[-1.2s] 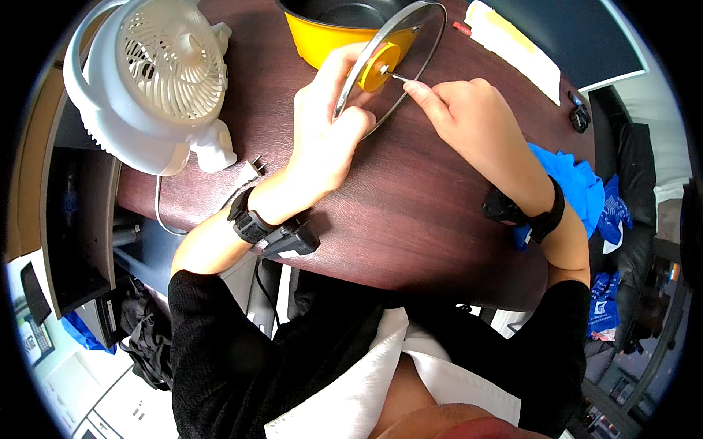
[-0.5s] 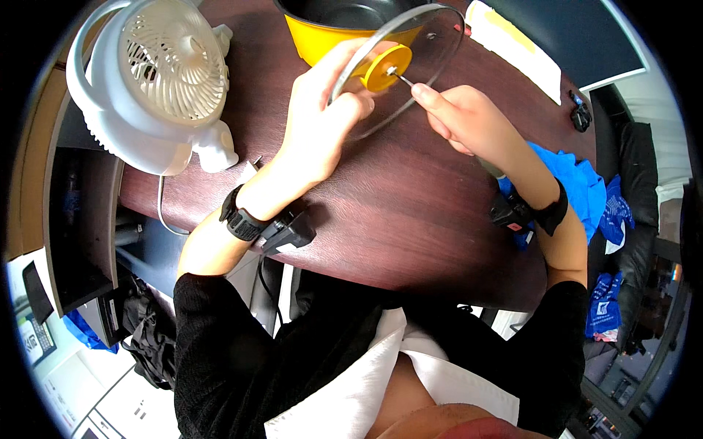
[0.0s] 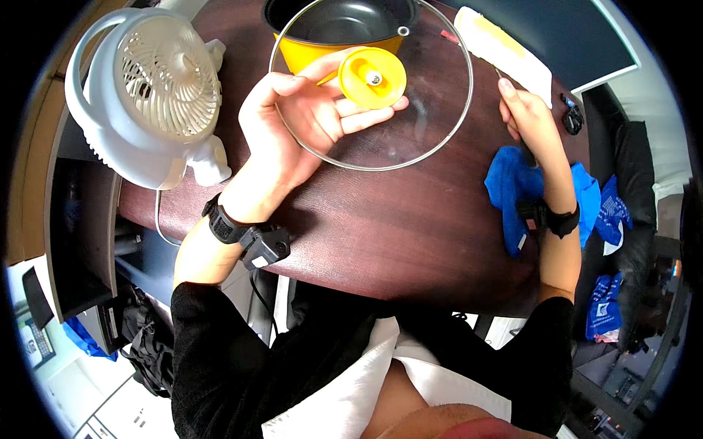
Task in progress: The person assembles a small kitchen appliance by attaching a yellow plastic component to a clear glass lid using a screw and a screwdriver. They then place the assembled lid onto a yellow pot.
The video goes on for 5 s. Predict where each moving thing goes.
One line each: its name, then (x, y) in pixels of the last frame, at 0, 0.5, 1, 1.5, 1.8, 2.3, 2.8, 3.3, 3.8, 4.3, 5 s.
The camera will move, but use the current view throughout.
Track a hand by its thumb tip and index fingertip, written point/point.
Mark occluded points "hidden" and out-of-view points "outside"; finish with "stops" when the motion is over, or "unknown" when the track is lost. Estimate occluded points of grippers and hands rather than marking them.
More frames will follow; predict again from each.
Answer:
glass lid with yellow knob: (372, 78) (377, 83) (395, 92) (414, 119) (408, 110) (395, 100) (403, 105) (397, 105) (389, 99) (390, 91) (381, 83)
screwdriver with gray handle: (514, 110) (508, 102) (481, 146) (454, 169) (453, 161) (452, 136) (451, 143) (450, 143) (449, 132) (439, 158) (442, 149)
left hand: (298, 70)/(370, 51) (304, 72)/(377, 58) (349, 91)/(384, 66) (390, 144)/(404, 93) (376, 118)/(396, 85) (345, 89)/(386, 74) (375, 115)/(392, 80) (376, 165)/(395, 84) (367, 134)/(389, 76) (360, 155)/(385, 65) (355, 122)/(374, 59)
right hand: (499, 81)/(506, 120) (496, 77)/(503, 111) (444, 132)/(452, 95) (420, 156)/(419, 123) (425, 156)/(429, 139) (438, 128)/(447, 144) (431, 135)/(438, 152) (425, 134)/(440, 137) (426, 125)/(440, 138) (417, 116)/(432, 159) (413, 107)/(430, 148)

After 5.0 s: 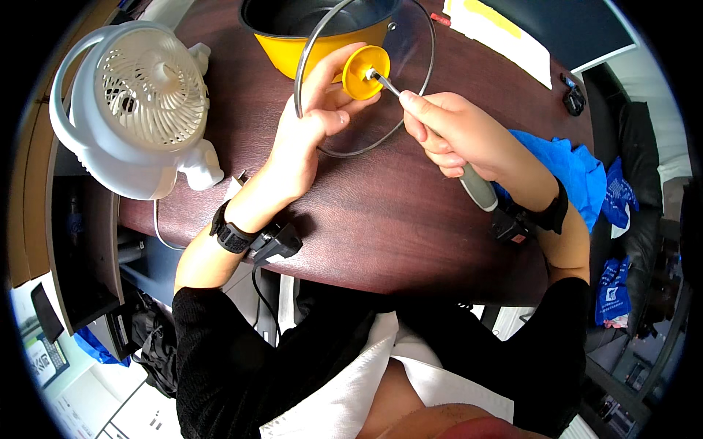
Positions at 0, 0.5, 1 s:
screwdriver with gray handle: (437, 137) (434, 104) (434, 135)
right hand: (404, 95)/(425, 137) (394, 100)/(420, 102) (404, 90)/(428, 137)

